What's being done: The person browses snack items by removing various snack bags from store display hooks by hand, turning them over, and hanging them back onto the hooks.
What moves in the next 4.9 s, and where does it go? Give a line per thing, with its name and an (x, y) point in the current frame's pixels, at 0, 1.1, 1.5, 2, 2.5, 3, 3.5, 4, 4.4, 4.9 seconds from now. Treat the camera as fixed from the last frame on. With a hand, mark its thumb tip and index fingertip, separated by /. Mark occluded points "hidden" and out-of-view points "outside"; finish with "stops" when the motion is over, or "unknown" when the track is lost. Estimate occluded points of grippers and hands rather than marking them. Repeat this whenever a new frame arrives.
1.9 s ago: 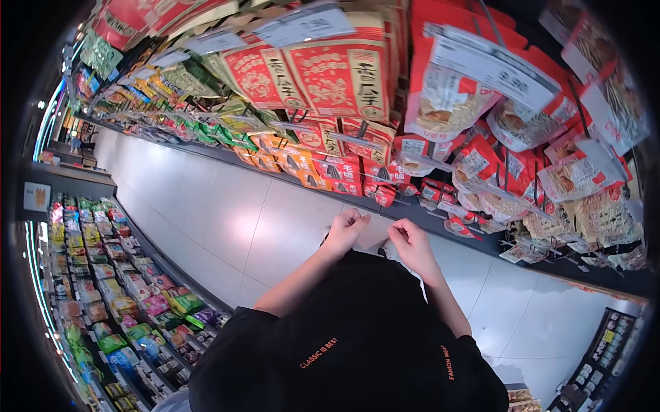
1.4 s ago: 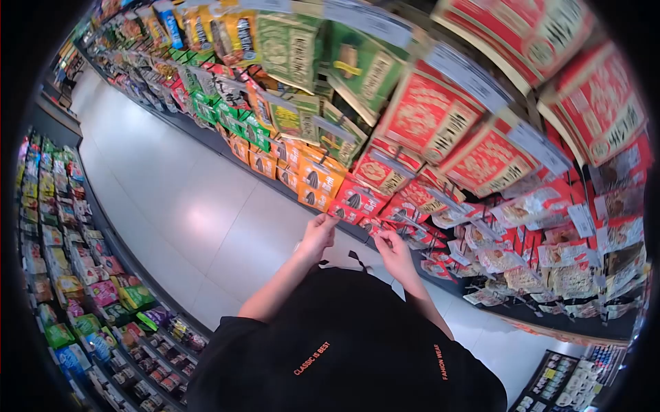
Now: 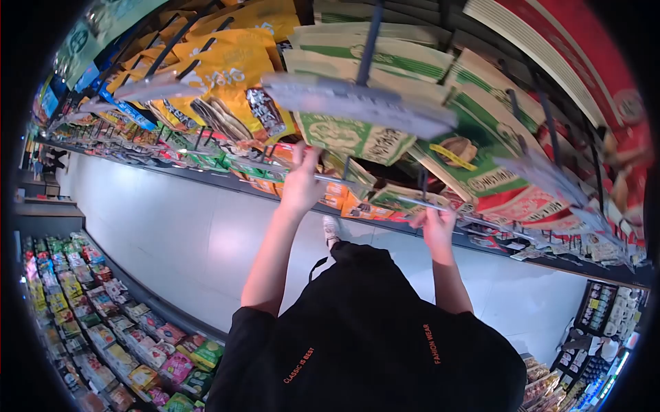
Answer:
green and cream sunflower seed bag: (404, 199) (397, 234) (401, 243) (406, 252) (403, 256) (403, 259) (399, 255) (393, 246) (389, 245) (382, 232)
light green sunflower seed bag: (345, 170) (353, 173) (354, 196) (377, 196) (366, 183) (368, 193) (376, 198) (398, 199) (407, 198) (405, 185)
left hand: (327, 174)/(321, 150) (321, 179)/(329, 167) (333, 197)/(334, 194) (368, 196)/(364, 193) (345, 180)/(345, 180) (342, 189)/(342, 187) (355, 192)/(356, 192) (385, 189)/(386, 193) (396, 187)/(396, 185) (379, 187)/(381, 174)
right hand: (431, 201)/(424, 210) (422, 232)/(414, 235) (425, 244)/(418, 245) (431, 255)/(420, 258) (427, 260)/(417, 262) (427, 261)/(418, 264) (424, 257)/(415, 260) (417, 246)/(408, 250) (408, 245)/(402, 248) (405, 232)/(397, 235)

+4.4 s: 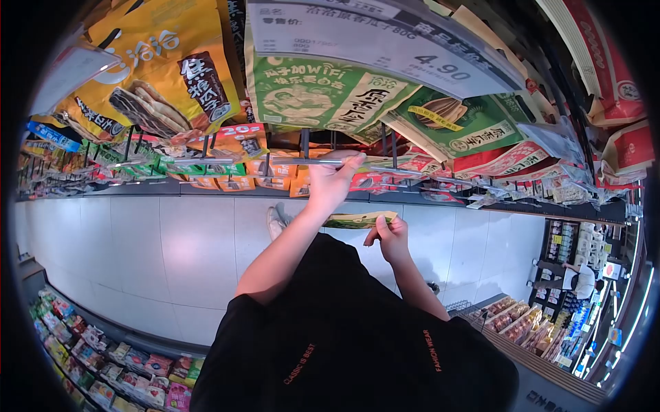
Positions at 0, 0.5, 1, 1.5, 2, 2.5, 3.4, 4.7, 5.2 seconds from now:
green and cream sunflower seed bag: (360, 220) (351, 208) (304, 176) (296, 168) (297, 163) (297, 150) (301, 155) hidden hidden
light green sunflower seed bag: (371, 167) (365, 153) (365, 153) (365, 153) (365, 153) (365, 153) (365, 153) hidden hidden
left hand: (362, 157)/(361, 155) (341, 160)/(341, 145) (279, 173)/(278, 172) (274, 166)/(274, 165) (273, 150)/(274, 154) (272, 139)/(271, 142) (211, 212)/(212, 208) (144, 148)/(143, 143) (130, 154)/(142, 158)
right hand: (380, 217)/(373, 220) (376, 203)/(368, 207) (331, 172)/(323, 175) (325, 164)/(318, 165) (327, 152)/(319, 154) (324, 149)/(316, 149) (273, 197)/(275, 197) (246, 146)/(251, 121) (244, 157)/(240, 152)

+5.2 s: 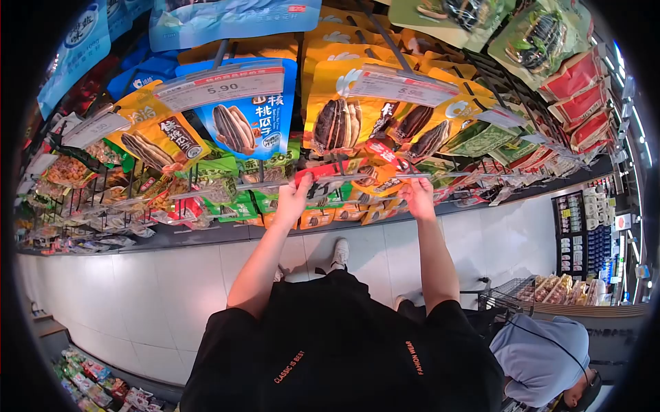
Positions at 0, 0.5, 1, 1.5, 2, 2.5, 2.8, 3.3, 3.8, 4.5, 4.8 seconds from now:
red and white sunflower seed bag: (330, 177) (342, 210) (368, 202) (386, 185) (382, 178) (374, 168) stops
orange seed bag with red top strip: (388, 171) (400, 200) (439, 207) (432, 220) (427, 219) (412, 212) (391, 208) (352, 201) (332, 193) (322, 176) (320, 176)
left hand: (309, 175)/(313, 181) (329, 199)/(334, 202) (358, 188)/(363, 193) (378, 170)/(380, 176) (377, 167)/(378, 171) (373, 160)/(372, 164) (366, 168)/(363, 162) (345, 228)/(340, 211) (308, 186)/(312, 193) (298, 167)/(305, 171) (309, 167)/(300, 167)
right hand: (414, 176)/(408, 173) (431, 185)/(426, 188) (467, 199)/(461, 204) (462, 207)/(457, 214) (459, 207)/(453, 213) (451, 199)/(445, 204) (434, 195)/(428, 202) (393, 199)/(387, 199) (364, 179)/(358, 182) (364, 159)/(355, 163) (357, 164)/(353, 161)

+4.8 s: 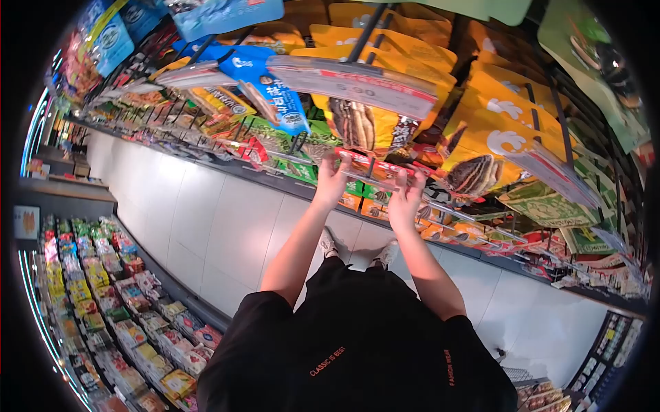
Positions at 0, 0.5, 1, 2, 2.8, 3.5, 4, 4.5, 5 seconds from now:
brown and orange nut snack bag: hidden hidden (183, 134) (175, 125) (168, 148) (197, 139) (198, 132) (205, 125) (203, 119)
dark gold foil snack bag: hidden hidden (218, 134) (221, 130) (192, 163) (202, 197) (219, 179) (206, 174) (180, 144)
left hand: (349, 156)/(345, 153) (304, 207)/(306, 207) (229, 212)/(234, 211) (169, 126)/(164, 115) (164, 135)/(169, 137) (191, 124)/(197, 129) (188, 124)/(194, 126) (195, 120)/(202, 121) (167, 144)/(174, 135)
right hand: (401, 173)/(402, 168) (361, 221)/(368, 209) (255, 197)/(261, 181) (228, 124)/(238, 114) (196, 167)/(199, 167) (208, 203)/(208, 203) (232, 177)/(230, 180) (219, 169)/(217, 173) (190, 145)/(190, 144)

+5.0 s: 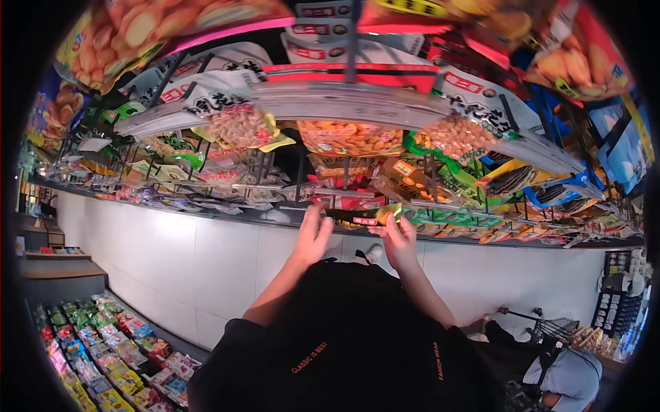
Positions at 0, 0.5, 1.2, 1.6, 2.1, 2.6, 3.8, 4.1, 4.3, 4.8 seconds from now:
dark gold foil snack bag: (361, 217) (337, 199) (343, 185) (339, 182) (339, 188) (337, 186) (311, 197) (311, 197) (311, 197) hidden
left hand: (331, 219)/(325, 202) (316, 196)/(320, 199) (318, 188)/(320, 195) (316, 187)/(318, 191) (316, 189)/(321, 190) (319, 189)/(322, 190) (214, 261)/(217, 256) (192, 258)/(199, 256) (175, 238)/(182, 235) (156, 188)/(144, 168)
right hand: (390, 218)/(382, 215) (378, 201)/(370, 196) (374, 193)/(367, 191) (371, 191)/(364, 190) (375, 191)/(367, 190) (372, 187)/(364, 188) (277, 262)/(281, 257) (245, 262)/(246, 257) (222, 231)/(229, 221) (214, 164)/(234, 152)

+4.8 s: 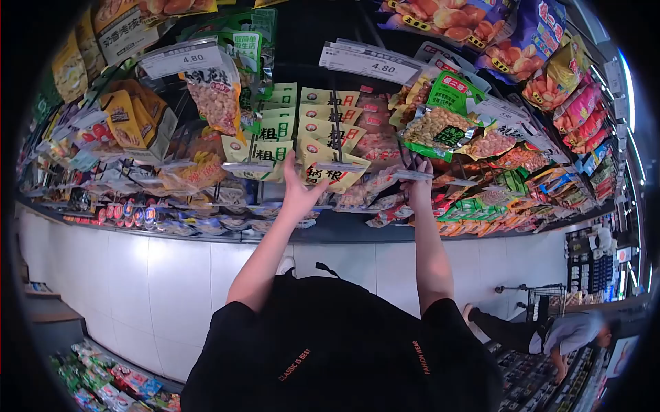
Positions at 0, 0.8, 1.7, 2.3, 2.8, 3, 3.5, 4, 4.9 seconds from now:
pale yellow rice cracker bag: (333, 171) (336, 186) (385, 184) (402, 179) (393, 169) stops
clear snack bag with pink label: (371, 186) (395, 190) (431, 214) (422, 223) (406, 228) (389, 224) (329, 194) (331, 186) (330, 181)
left hand: (326, 180)/(290, 152) (316, 171)/(320, 178) (375, 171)/(371, 175) (386, 164)/(382, 170) (376, 164)/(371, 162) (345, 176)/(353, 176) (315, 185)/(316, 193) (306, 177)/(305, 183) (308, 165)/(307, 173)
right hand: (423, 162)/(422, 156) (423, 180)/(419, 180) (465, 212)/(460, 220) (460, 214)/(457, 223) (445, 207)/(441, 219) (428, 203)/(423, 213) (378, 178)/(370, 185) (367, 171)/(359, 178) (369, 161)/(360, 170)

